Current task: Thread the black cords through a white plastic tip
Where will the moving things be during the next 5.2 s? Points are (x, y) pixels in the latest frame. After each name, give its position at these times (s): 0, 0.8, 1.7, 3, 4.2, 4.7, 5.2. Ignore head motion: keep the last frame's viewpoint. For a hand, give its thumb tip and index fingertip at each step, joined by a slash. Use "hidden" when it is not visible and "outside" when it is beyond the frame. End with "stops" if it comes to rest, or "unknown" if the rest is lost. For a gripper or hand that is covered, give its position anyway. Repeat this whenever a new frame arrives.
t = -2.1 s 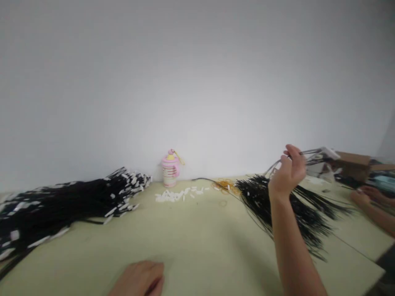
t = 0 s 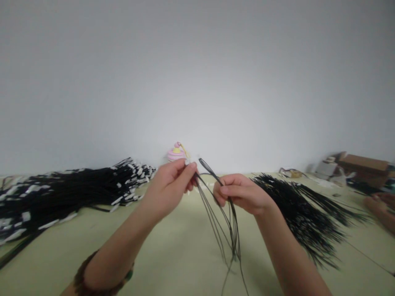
bunch of black cords with white ends: (222, 215) (162, 167) (184, 235) (183, 210) (190, 221) stops
left hand: (197, 165)/(196, 180) (139, 146)/(133, 153) (181, 194)/(185, 198) (183, 194)/(182, 208) (192, 204)/(190, 214) stops
right hand: (220, 190)/(225, 200) (273, 281)/(264, 284) (216, 189)/(213, 191) (207, 193)/(208, 195) (196, 204)/(195, 203) (196, 207)/(195, 206) (195, 207)/(195, 206)

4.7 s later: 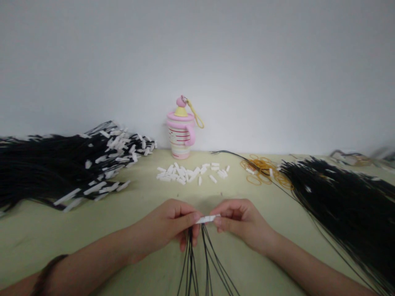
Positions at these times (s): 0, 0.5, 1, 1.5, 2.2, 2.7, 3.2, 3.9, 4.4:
bunch of black cords with white ends: (199, 257) (197, 257) (200, 253) (200, 247) (201, 249) (201, 250) (201, 245) (196, 243) (194, 239)
white plastic tip: (212, 218) (211, 218) (209, 211) (207, 207) (208, 208) (208, 207) (204, 200) (197, 197) (194, 190)
left hand: (205, 216)/(201, 237) (206, 215)/(201, 232) (206, 211)/(201, 230) (205, 208)/(198, 228) (205, 207)/(198, 228) (204, 207)/(199, 226) (201, 200)/(195, 219) (197, 198)/(190, 215) (190, 193)/(189, 201)
right hand: (214, 223)/(211, 218) (212, 228)/(211, 217) (205, 245)/(213, 251) (208, 244)/(206, 241) (208, 238)/(214, 230) (208, 237)/(215, 230) (245, 197)/(246, 198) (255, 168)/(254, 168) (231, 213)/(240, 229)

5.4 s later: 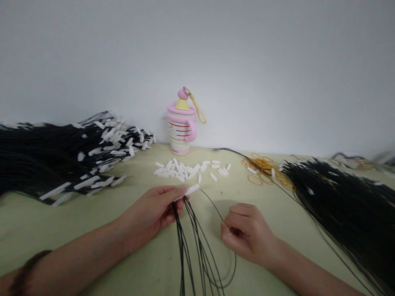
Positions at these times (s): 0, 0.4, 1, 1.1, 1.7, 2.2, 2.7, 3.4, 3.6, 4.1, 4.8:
bunch of black cords with white ends: (194, 245) (194, 246) (191, 250) (193, 255) (201, 277) (198, 270) (190, 276) (192, 262) (192, 260) stops
white plastic tip: (193, 189) (194, 193) (199, 201) (202, 208) (211, 225) (209, 214) (216, 222) (205, 209) stops
left hand: (190, 191)/(188, 199) (193, 192)/(187, 208) (197, 202)/(187, 219) (199, 208)/(188, 225) (207, 226)/(197, 242) (204, 216)/(196, 233) (204, 213)/(192, 233) (200, 208)/(189, 226) (201, 208)/(188, 226) (200, 207)/(191, 225) (201, 208)/(191, 224)
right hand: (227, 225)/(237, 238) (228, 231)/(237, 242) (223, 235)/(230, 243) (222, 233)/(228, 241) (223, 240)/(225, 251) (219, 230)/(224, 243) (219, 217)/(210, 213) (207, 257)/(212, 264) (204, 256)/(212, 267) (207, 259)/(210, 266) (203, 264)/(209, 266)

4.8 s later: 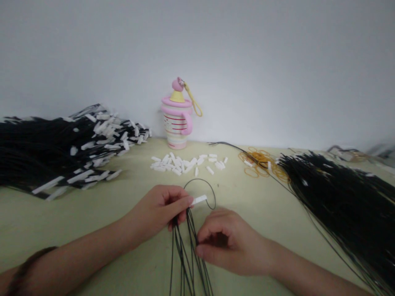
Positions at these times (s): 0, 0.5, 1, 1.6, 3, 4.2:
right hand: (197, 253)/(203, 255) (202, 243)/(207, 253) (209, 234)/(211, 239) (208, 227)/(210, 225) (205, 239)/(194, 242) (224, 206)/(221, 207)

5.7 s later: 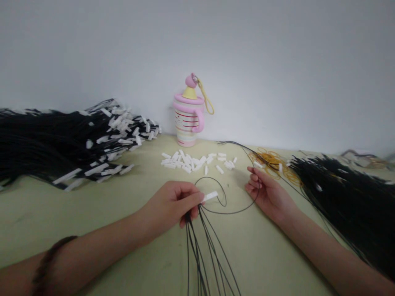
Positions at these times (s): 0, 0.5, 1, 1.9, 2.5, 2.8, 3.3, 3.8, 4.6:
white plastic tip: (210, 196) (211, 196) (206, 187) (206, 187) (208, 192) (209, 194) (209, 195) (209, 195) (212, 206)
left hand: (207, 196)/(199, 211) (206, 195)/(200, 212) (202, 188)/(198, 204) (203, 186)/(195, 205) (205, 191)/(199, 206) (207, 194)/(197, 212) (206, 194)/(197, 210) (206, 196)/(197, 210) (209, 207)/(200, 219)
right hand: (254, 168)/(251, 168) (241, 199)/(252, 214) (242, 240)/(261, 250) (263, 167)/(263, 167) (237, 200)/(240, 210) (234, 226)/(238, 238) (234, 226)/(238, 238) (233, 227)/(239, 238) (227, 227)/(233, 236)

